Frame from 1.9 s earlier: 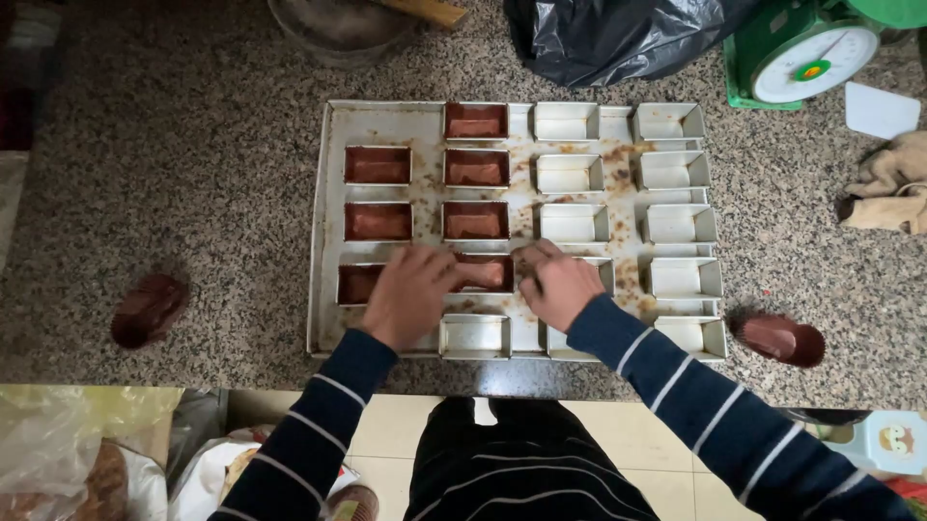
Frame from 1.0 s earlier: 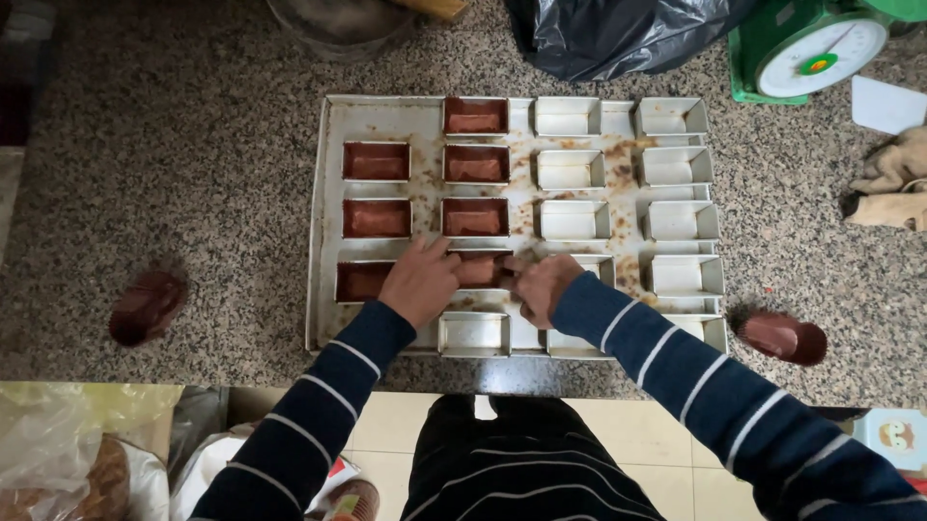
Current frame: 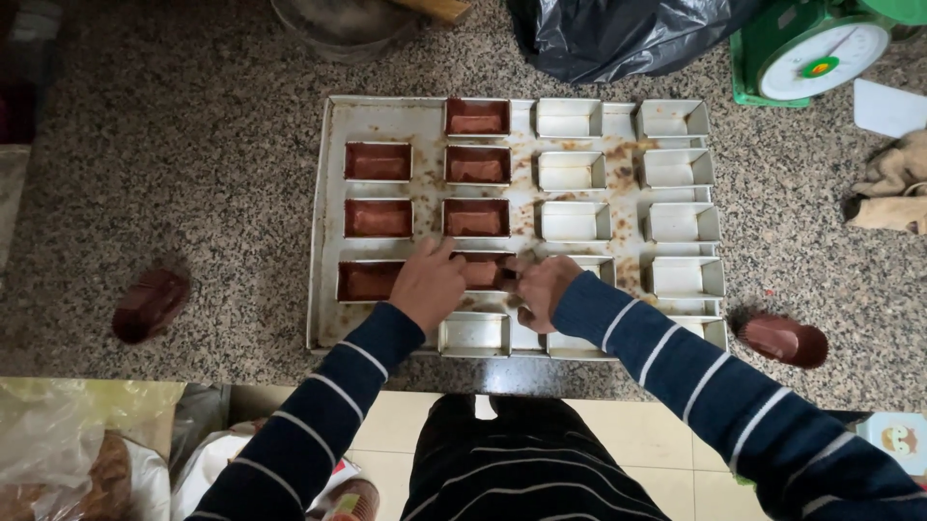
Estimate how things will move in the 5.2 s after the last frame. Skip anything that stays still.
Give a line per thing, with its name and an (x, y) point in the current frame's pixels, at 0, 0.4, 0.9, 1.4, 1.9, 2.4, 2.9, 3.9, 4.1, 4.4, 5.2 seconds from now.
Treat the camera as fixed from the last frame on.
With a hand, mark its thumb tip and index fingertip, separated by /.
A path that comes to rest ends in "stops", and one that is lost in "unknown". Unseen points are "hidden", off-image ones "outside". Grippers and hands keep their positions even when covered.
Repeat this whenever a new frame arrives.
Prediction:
stack of brown paper liners: (782, 339) (782, 339) (782, 339) (782, 339) (782, 339) (782, 339) (787, 343) (859, 358) (848, 358) (814, 371) (777, 354)
brown paper baking liner: hidden hidden hidden hidden hidden hidden hidden hidden hidden (766, 374) (499, 292)
left hand: (467, 269)/(454, 272) (459, 260)/(442, 270) (469, 273)/(453, 291) (468, 272)/(454, 280) (472, 277)/(463, 283) (439, 266)/(456, 253) (690, 332)/(720, 324) (818, 364)/(809, 356) (804, 361)/(798, 357) (780, 371)/(776, 359) (485, 295)/(488, 283)
right hand: (517, 314)/(526, 297) (521, 317)/(532, 300) (515, 318)/(528, 295) (519, 316)/(530, 298) (526, 268)/(510, 247) (554, 263)/(545, 247) (846, 335)/(845, 334) (851, 345)/(843, 314) (838, 349)/(831, 317) (800, 364)/(811, 337) (823, 343)/(862, 333)

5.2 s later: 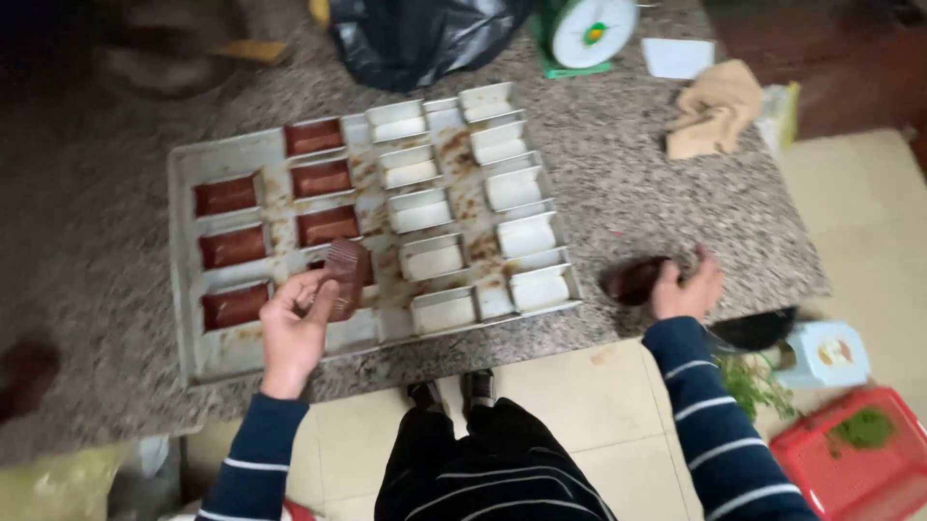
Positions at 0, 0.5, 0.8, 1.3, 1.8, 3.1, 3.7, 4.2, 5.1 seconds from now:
brown paper baking liner: (343, 278) (339, 325) (339, 322) (345, 324) (345, 327) (344, 327) (352, 322) stops
left hand: (330, 283)/(330, 272) (347, 349)/(353, 345) (344, 357)/(346, 339) (323, 351)/(318, 365) (322, 352)/(315, 353) (308, 332)/(295, 350) (331, 330)/(308, 353) (327, 333)/(317, 341) (336, 355)/(338, 339)
right hand: (673, 260)/(701, 243) (419, 301)/(420, 296) (384, 338)/(370, 327) (408, 339)/(394, 327) (396, 345)/(375, 333) (400, 360)/(413, 342) (399, 358)/(412, 339) stops

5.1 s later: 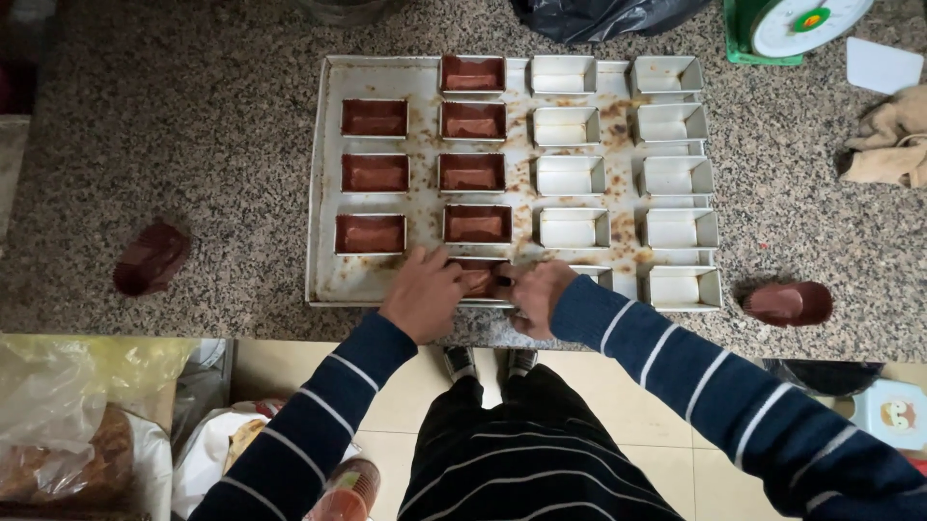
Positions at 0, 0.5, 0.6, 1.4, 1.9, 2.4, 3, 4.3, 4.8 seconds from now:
stack of brown paper liners: (786, 302) (786, 302) (786, 302) (786, 302) (786, 302) (786, 302) (786, 302) (764, 188) (751, 197)
brown paper baking liner: hidden hidden hidden hidden hidden hidden hidden (740, 205) (582, 81)
left hand: (454, 309)/(458, 294) (451, 292)/(438, 287) (452, 291)/(435, 288) (467, 300)/(446, 301) (470, 301)/(452, 298) (466, 306)/(467, 283) (553, 255)/(572, 243) (752, 203)/(746, 202) (579, 81)/(581, 78)
right hand: (510, 327)/(521, 306) (511, 328)/(518, 304) (510, 327)/(519, 305) (506, 328)/(511, 300) (502, 283)/(490, 260) (515, 273)/(509, 252) (717, 235)/(718, 218) (777, 182)/(757, 156) (784, 187)/(786, 168)

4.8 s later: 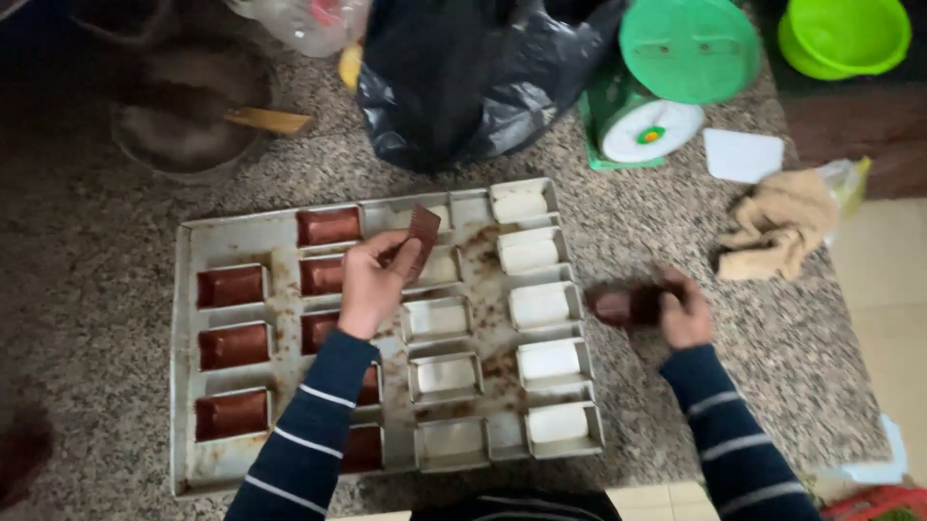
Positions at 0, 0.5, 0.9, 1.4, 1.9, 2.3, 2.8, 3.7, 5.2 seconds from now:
stack of brown paper liners: (633, 305) (602, 308) stops
brown paper baking liner: (417, 242) (413, 201) (419, 207) (418, 214) (418, 212) (425, 214) stops
left hand: (414, 242)/(417, 238) (421, 228)/(432, 225) (403, 230)/(413, 216) (387, 253)/(389, 238) (393, 241)/(393, 235) (397, 238)/(401, 235) (408, 223)/(396, 229) (413, 230)/(404, 229) (410, 236)/(399, 235)
right hand: (665, 291)/(665, 270) (491, 229)/(472, 203) (461, 222)/(445, 213) (465, 239)/(451, 222) (461, 227)/(445, 214) (474, 235)/(458, 223) (467, 239)/(453, 227) (471, 241)/(456, 226) (474, 245)/(450, 212)

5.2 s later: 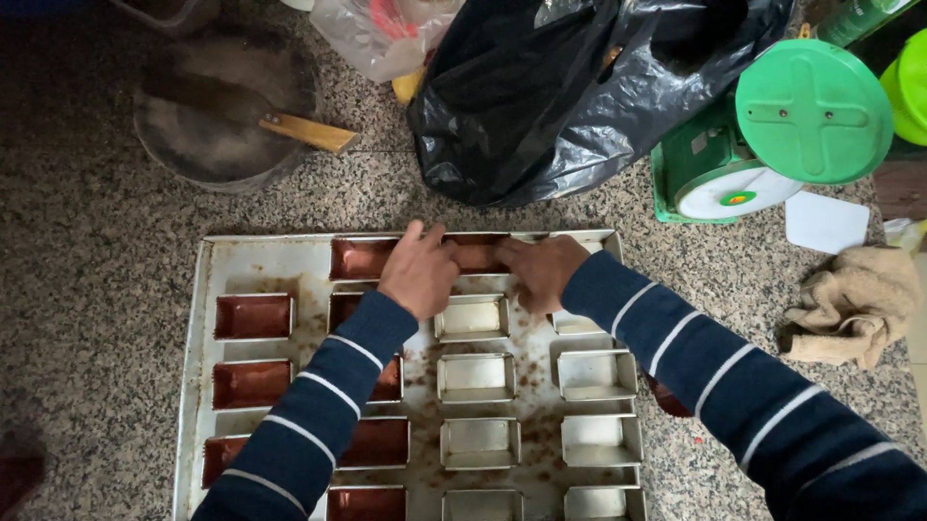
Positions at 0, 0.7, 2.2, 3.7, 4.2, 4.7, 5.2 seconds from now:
stack of brown paper liners: (668, 398) (668, 398) (756, 398) (714, 380) stops
brown paper baking liner: hidden hidden (715, 375) (466, 317) stops
left hand: (450, 276)/(437, 272) (454, 265)/(460, 260) (718, 382)/(707, 370) (431, 341)/(431, 337) (433, 334)/(426, 335) (436, 333)/(427, 327) (442, 329)/(432, 317)
right hand: (521, 295)/(496, 252) (518, 252)/(499, 233) (732, 387)/(735, 354) (521, 338)/(505, 334) (530, 349)/(504, 333) stops

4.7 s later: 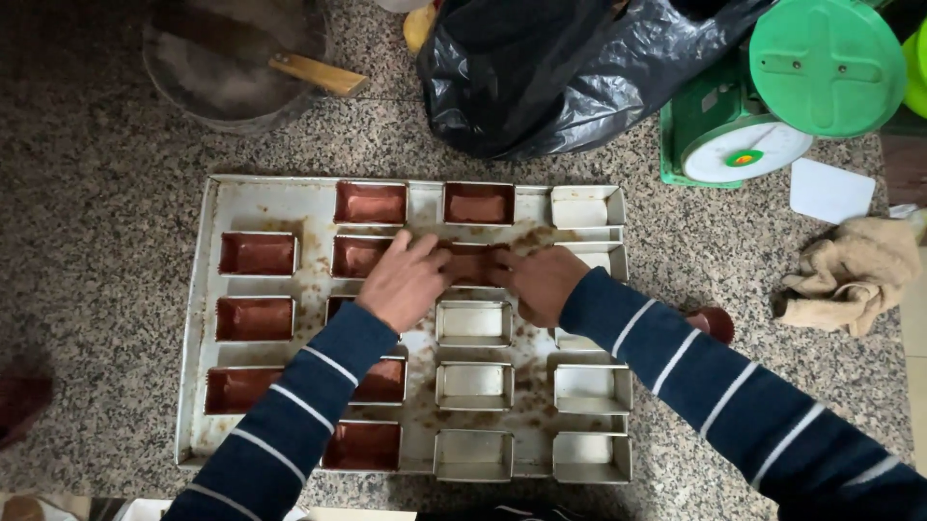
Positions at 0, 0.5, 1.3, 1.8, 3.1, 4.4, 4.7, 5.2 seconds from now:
left hand: (438, 278)/(429, 273) (444, 277)/(435, 265) (460, 282)/(448, 261) (454, 276)/(457, 270) (449, 273)/(439, 271) (444, 279)/(440, 257) stops
right hand: (524, 301)/(495, 279) (525, 297)/(500, 279) (525, 301)/(496, 276) (524, 305)/(502, 278) (523, 310)/(489, 267) (521, 293)/(514, 247) (522, 288)/(520, 243) (519, 298)/(525, 234)

